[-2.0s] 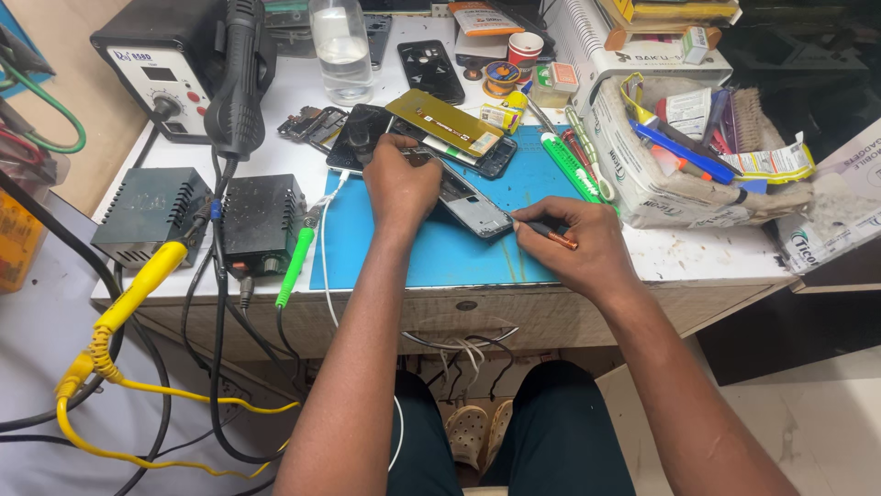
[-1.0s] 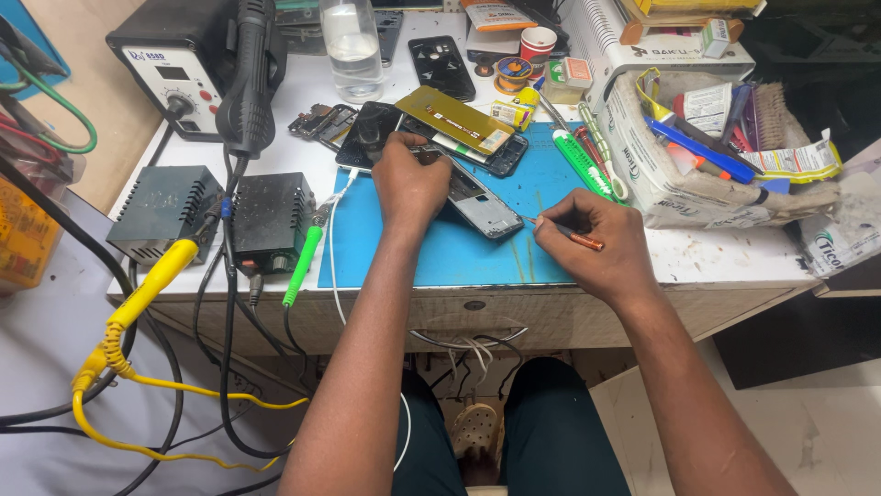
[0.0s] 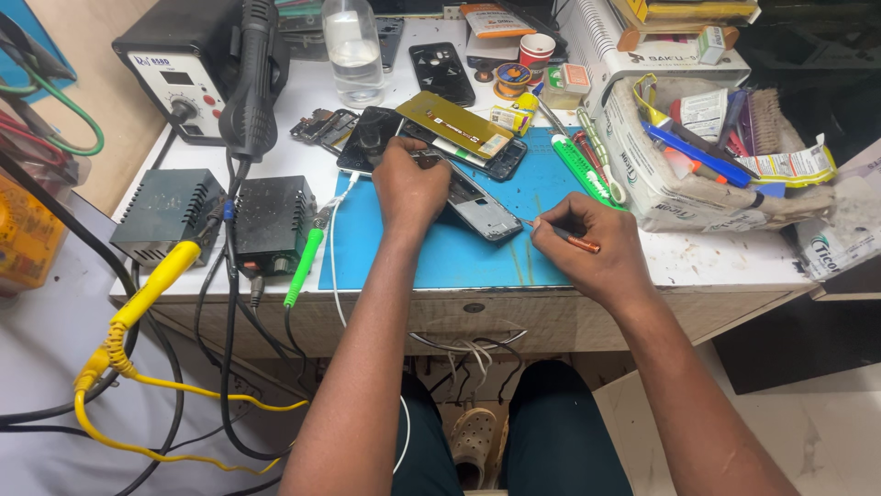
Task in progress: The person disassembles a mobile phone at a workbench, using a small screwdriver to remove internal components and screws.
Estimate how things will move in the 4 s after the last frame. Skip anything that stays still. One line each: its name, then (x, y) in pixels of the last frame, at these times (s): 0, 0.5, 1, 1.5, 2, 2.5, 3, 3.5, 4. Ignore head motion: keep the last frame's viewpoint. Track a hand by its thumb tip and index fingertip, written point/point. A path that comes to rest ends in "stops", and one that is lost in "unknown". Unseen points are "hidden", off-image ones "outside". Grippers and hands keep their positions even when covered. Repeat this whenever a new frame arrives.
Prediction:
small orange screwdriver: (566, 236) (557, 238) (564, 219) (533, 220) (582, 194) (544, 211) (558, 197) (564, 232) (564, 234)
right hand: (536, 228)/(545, 230) (533, 234)/(543, 232) (534, 216)/(528, 205) (519, 212)/(530, 207) (545, 196)/(563, 202) (521, 217)/(523, 210) (531, 210)/(538, 205) (538, 229)/(544, 221) (540, 229)/(543, 227)

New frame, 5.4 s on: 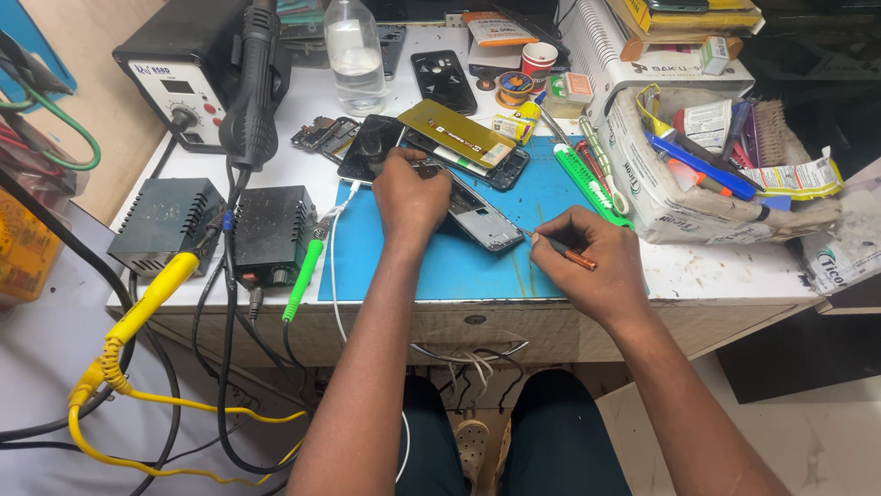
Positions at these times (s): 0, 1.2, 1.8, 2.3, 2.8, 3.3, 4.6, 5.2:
small orange screwdriver: (563, 251) (561, 243) (573, 231) (532, 224) (524, 233) (601, 211) (549, 234) (557, 238)
left hand: (442, 175)/(421, 159) (440, 178)/(420, 161) (445, 169)/(422, 151) (450, 156)/(428, 129) (449, 156)/(427, 133) (445, 161)/(423, 139) (445, 174)/(422, 157) (443, 174)/(422, 156)
right hand: (538, 241)/(544, 238) (533, 236)/(540, 238) (539, 220)/(536, 210) (511, 218)/(514, 207) (514, 220)/(517, 205) (565, 197)/(578, 207) (525, 230)/(529, 223) (531, 236)/(532, 227)

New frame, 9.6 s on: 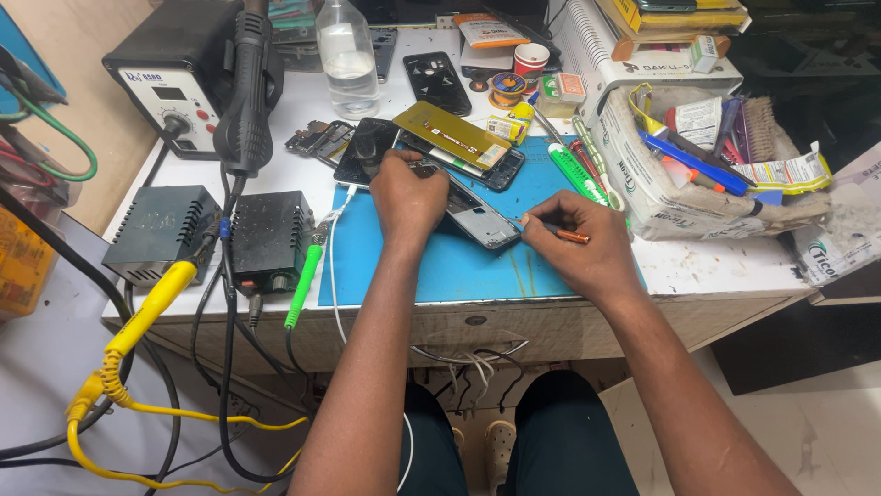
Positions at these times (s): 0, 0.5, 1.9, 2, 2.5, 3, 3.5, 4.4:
small orange screwdriver: (555, 230) (553, 231) (549, 230) (546, 229) (547, 225) (527, 212) (541, 203) (569, 185)
left hand: (438, 176)/(416, 160) (439, 175)/(416, 159) (438, 175)/(415, 161) (437, 176)/(417, 161) (436, 174)/(415, 159) (438, 165)/(417, 143) (438, 165)/(417, 146) (443, 157)/(422, 137)
right hand: (527, 225)/(531, 224) (526, 222)/(532, 227) (521, 221)/(525, 225) (521, 221)/(529, 230) (519, 219)/(521, 222) (500, 213)/(501, 203) (503, 213)/(507, 200) (540, 184)/(539, 174)

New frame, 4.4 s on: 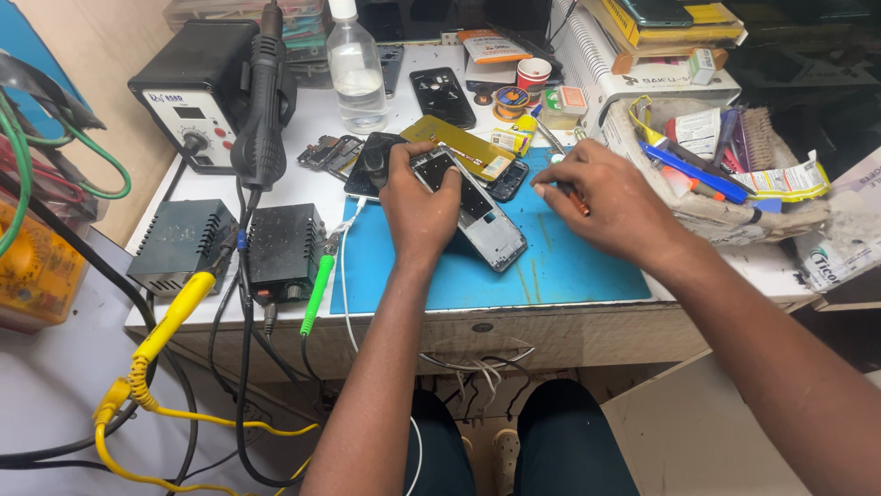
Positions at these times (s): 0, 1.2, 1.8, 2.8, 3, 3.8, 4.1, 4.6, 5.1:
small orange screwdriver: (571, 194) (543, 214) (536, 224) (582, 212) (548, 232) (573, 201) (542, 232) (539, 239) (582, 231)
right hand: (543, 194)/(542, 184) (525, 214)/(527, 200) (514, 224)/(514, 213) (552, 203)/(564, 208) (523, 229)/(519, 212) (540, 199)/(546, 186) (522, 224)/(514, 210) (521, 222)/(518, 201) (548, 229)/(540, 221)

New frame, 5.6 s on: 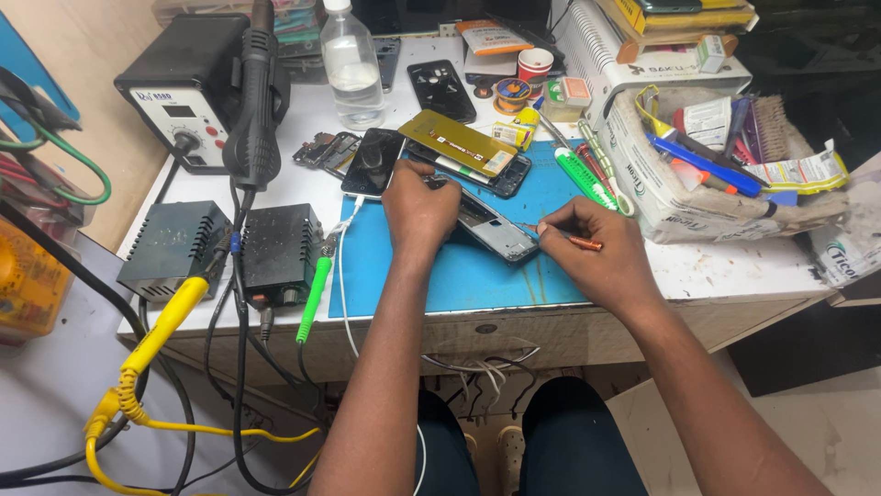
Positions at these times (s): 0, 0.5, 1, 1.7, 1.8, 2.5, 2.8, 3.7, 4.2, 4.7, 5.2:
small orange screwdriver: (567, 237) (567, 238) (557, 234) (557, 233) (559, 233) (555, 217) (533, 212) (572, 208) (540, 225) (584, 204) (593, 206)
left hand: (450, 181)/(427, 171) (450, 182)/(428, 171) (449, 183)/(427, 170) (449, 183)/(427, 172) (449, 183)/(427, 170) (453, 172)/(432, 155) (457, 165)/(436, 145) (456, 166)/(435, 148) (458, 163)/(438, 143) (454, 164)/(432, 144) (450, 166)/(427, 147)
right hand: (545, 232)/(546, 230) (544, 235)/(549, 234) (531, 231)/(538, 231) (528, 227)/(531, 224) (528, 226)/(530, 223) (523, 213)/(519, 203) (513, 215)/(520, 204) (536, 215)/(549, 211) (518, 220)/(528, 209) (548, 205)/(562, 206) (565, 195)/(571, 191)

